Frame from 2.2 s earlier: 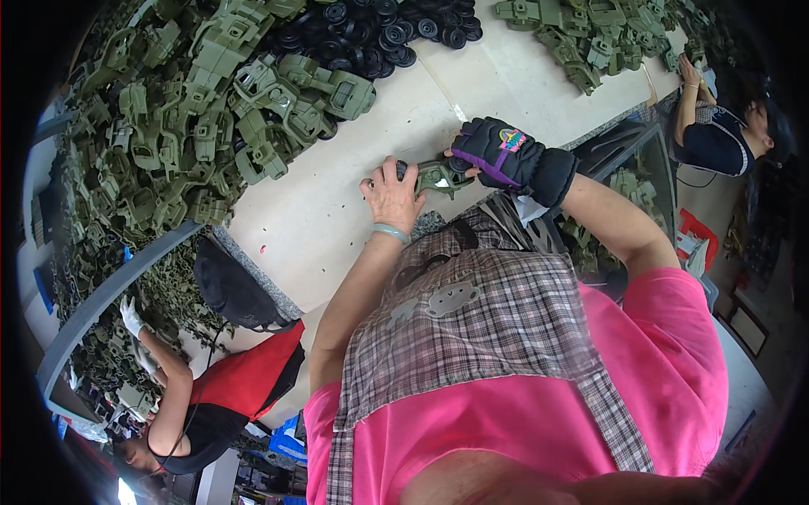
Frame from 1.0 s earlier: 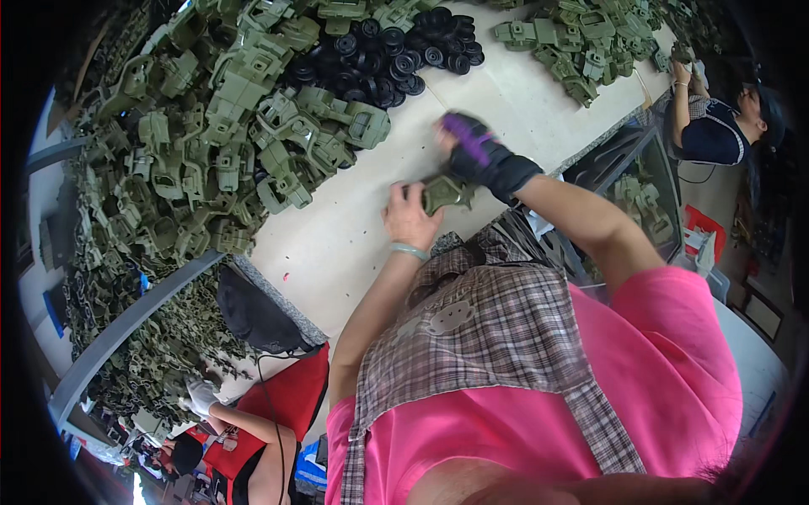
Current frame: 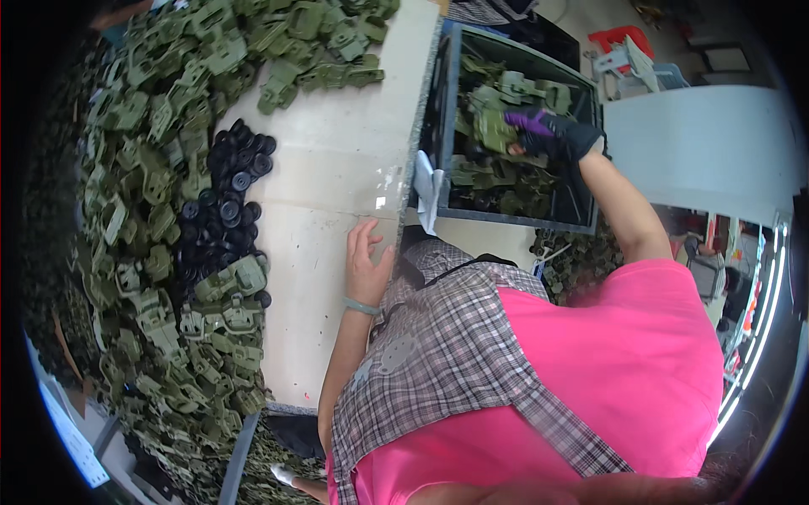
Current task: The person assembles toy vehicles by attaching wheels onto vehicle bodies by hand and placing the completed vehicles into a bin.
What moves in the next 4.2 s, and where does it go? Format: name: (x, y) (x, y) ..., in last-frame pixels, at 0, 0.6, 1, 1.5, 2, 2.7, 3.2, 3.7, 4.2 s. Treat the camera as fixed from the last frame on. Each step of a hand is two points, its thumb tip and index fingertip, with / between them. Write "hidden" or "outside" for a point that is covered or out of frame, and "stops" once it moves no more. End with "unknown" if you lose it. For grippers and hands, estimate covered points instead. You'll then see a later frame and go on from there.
green toy vehicle body: (221, 322) (221, 322) (221, 320) (247, 341) (314, 252) (338, 248) (338, 250) (357, 249) (346, 252)
black toy wheel: hidden hidden hidden hidden (297, 195) (333, 208) (317, 232) hidden hidden
left hand: (387, 248)/(371, 219) (271, 288)/(250, 288) (235, 311)/(210, 344) (255, 339)/(245, 342) (339, 262)/(297, 267) (362, 248)/(304, 250) (360, 243)/(303, 249) (365, 242)/(321, 248) (367, 239)/(315, 246)
right hand: (512, 146)/(501, 122) (326, 157)/(302, 148) (287, 196)/(268, 191) (244, 227)/(221, 214) (310, 201)/(289, 192) (345, 216)/(321, 200) (330, 240)/(304, 231) (303, 257)/(288, 263) (288, 240)/(276, 233)

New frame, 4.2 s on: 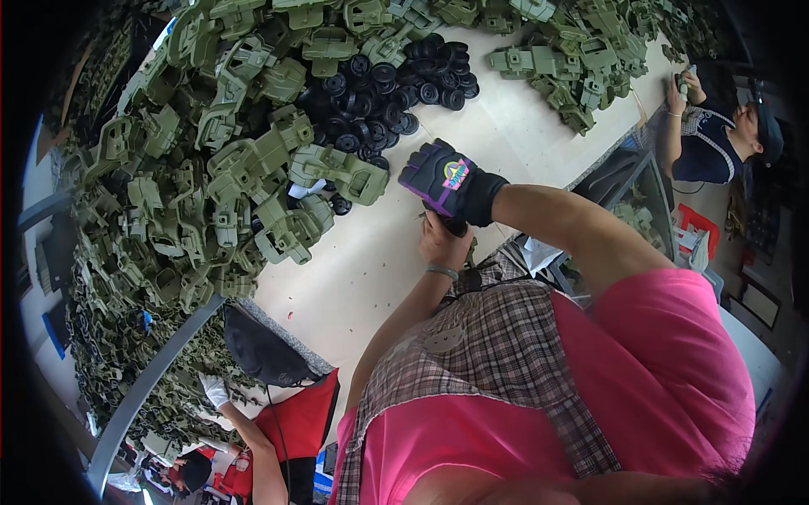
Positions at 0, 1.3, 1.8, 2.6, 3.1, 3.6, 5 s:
green toy vehicle body: (455, 227) (454, 229) (455, 228) (451, 231) (443, 224) (437, 216) (448, 243)
left hand: (466, 228)/(423, 197) (443, 246)/(436, 222) (447, 242)/(437, 221) (451, 233)/(438, 219) (444, 230)/(433, 227) (454, 241)/(416, 218) (456, 246)/(427, 219)
right hand: (421, 175)/(416, 160) (484, 222)/(467, 200) (463, 216)/(446, 195) (446, 223)/(433, 209) (443, 110)/(451, 102) (454, 137)/(463, 111) (436, 230)/(423, 219)

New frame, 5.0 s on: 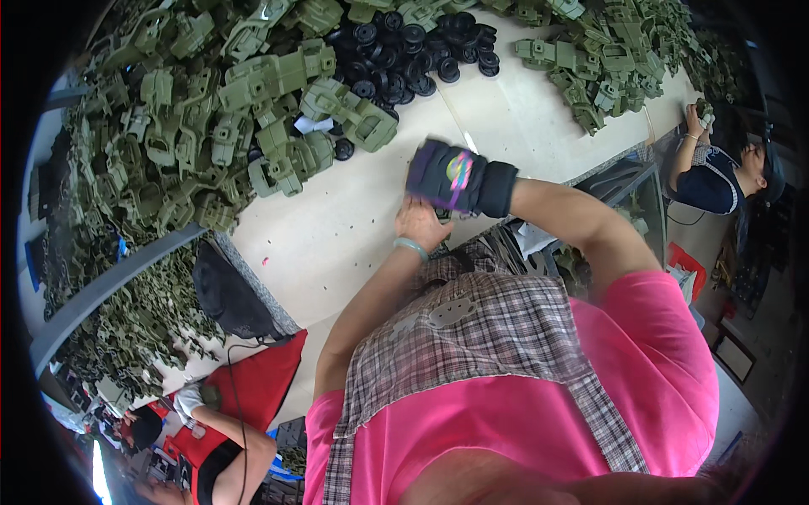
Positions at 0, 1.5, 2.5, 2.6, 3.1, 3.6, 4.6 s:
green toy vehicle body: (442, 212) (441, 209) (449, 207) (450, 206) (447, 209) (447, 207) (618, 279)
black toy wheel: hidden (417, 179) (415, 195) (416, 194) (418, 198) (416, 197) hidden
black toy wheel: hidden (457, 97) (479, 197) (479, 196) hidden hidden hidden
left hand: (449, 219)/(425, 186) (410, 209)/(429, 166) (434, 222)/(424, 182) (435, 221)/(425, 181) (434, 221)/(428, 185) (434, 219)/(427, 183) (623, 273)/(641, 238)
right hand: (434, 193)/(422, 178) (455, 107)/(455, 89) (485, 211)/(469, 185) (485, 211)/(469, 185) (453, 185)/(453, 171) (450, 175)/(452, 159) (630, 302)/(638, 282)

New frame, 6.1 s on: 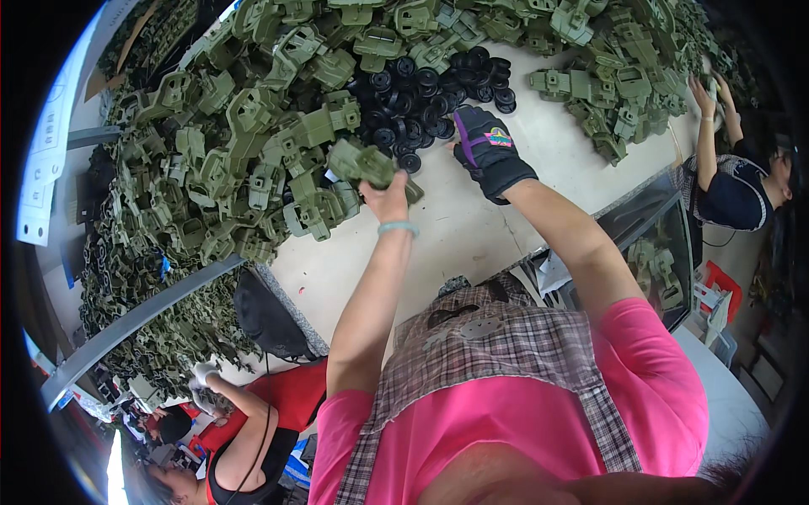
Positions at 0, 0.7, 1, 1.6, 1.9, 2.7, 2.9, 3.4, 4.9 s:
green toy vehicle body: (373, 170) (455, 218) (473, 221) (467, 222) (467, 223) (459, 232) (465, 230) (468, 227) (467, 241)
black toy wheel: hidden (472, 153) (519, 183) (501, 200) (486, 205) hidden hidden hidden hidden
left hand: (404, 170)/(371, 172) (461, 241)/(452, 223) (473, 241)/(464, 218) (467, 243)/(440, 193) (471, 243)/(447, 193) (487, 237)/(461, 199) (488, 238)/(463, 202) (484, 244)/(457, 200) (458, 255)/(450, 227)
right hand: (455, 144)/(459, 119) (484, 149)/(488, 144) (529, 181)/(531, 169) (504, 216)/(500, 189) (496, 218)/(482, 194) (456, 213)/(443, 206) (453, 206)/(446, 198) (450, 171)/(455, 164) (496, 235)/(475, 218)

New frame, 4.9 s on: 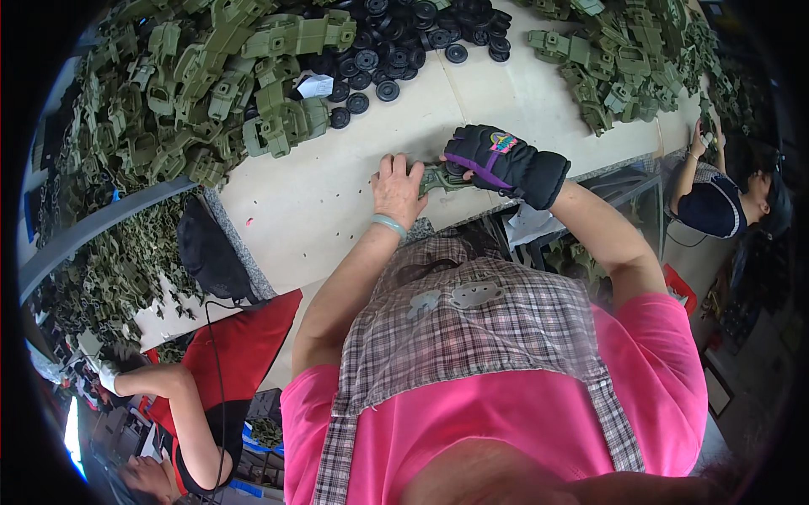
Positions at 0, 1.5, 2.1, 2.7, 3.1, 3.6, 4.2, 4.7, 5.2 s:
green toy vehicle body: (436, 178) (434, 178) (407, 179) (418, 180) (413, 189) (414, 189) (396, 196) (401, 206) (426, 195)
black toy wheel: (388, 91) (388, 91) (411, 109) (427, 160) (416, 164) (405, 170) (394, 175) (381, 173) (393, 187)
black toy wheel: hidden hidden hidden hidden hidden (356, 102) (385, 102) (410, 103) (412, 103)
left hand: (422, 197)/(417, 166) (429, 197)/(423, 166) (399, 186)/(390, 177) (406, 183)/(402, 175) (422, 190)/(394, 169) (427, 202)/(407, 178) (410, 199)/(395, 199) (366, 202)/(390, 168) (410, 212)/(404, 182)
right hand: (468, 176)/(447, 155) (431, 164)/(426, 151) (422, 117)/(413, 100) (437, 177)/(422, 150) (412, 150)/(396, 130) (395, 167)/(388, 153) (367, 137)/(345, 124) (436, 115)/(417, 98) (451, 113)/(451, 104)

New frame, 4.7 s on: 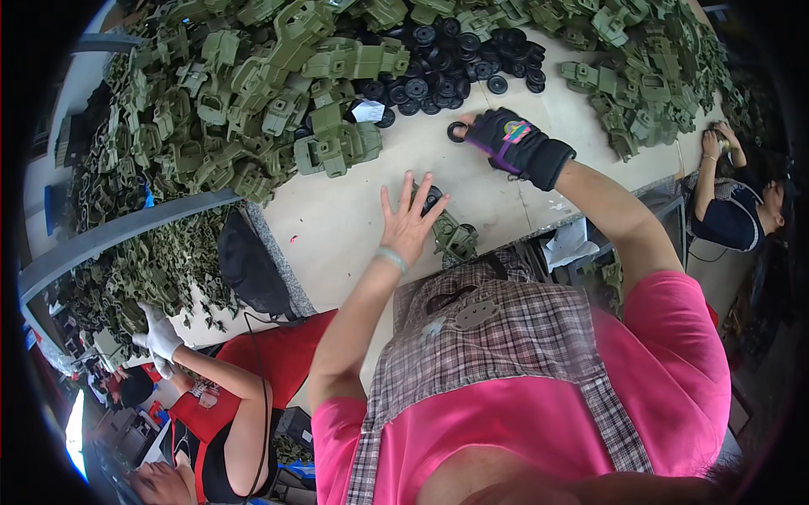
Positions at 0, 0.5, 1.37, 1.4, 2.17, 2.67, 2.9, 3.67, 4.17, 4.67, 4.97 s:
green toy vehicle body: (447, 230) (470, 220) (475, 215) (475, 215) (471, 220) (456, 192) (459, 170) (669, 294) hidden hidden hidden
black toy wheel: (430, 197) (439, 211) (444, 203) (444, 204) (448, 214) hidden hidden hidden hidden hidden hidden
black toy wheel: hidden (494, 136) (501, 206) (501, 206) (473, 179) (456, 164) hidden hidden hidden hidden hidden
left hand: (414, 225)/(439, 192) (454, 236)/(450, 207) (457, 230)/(455, 202) (457, 230)/(455, 202) (461, 233)/(458, 208) (457, 215)/(444, 193) (456, 170)/(470, 179) (564, 263)/(591, 241) (521, 226)/(535, 206) (455, 150)/(460, 123) (470, 84)/(473, 50)
right hand: (482, 144)/(465, 127) (496, 142)/(495, 133) (512, 217)/(495, 196) (512, 217)/(494, 196) (474, 213)/(464, 196) (519, 137)/(508, 131) (535, 174)/(528, 161) (660, 314)/(665, 292) (644, 308)/(648, 294) (526, 76)/(533, 55) (503, 45)/(514, 34)

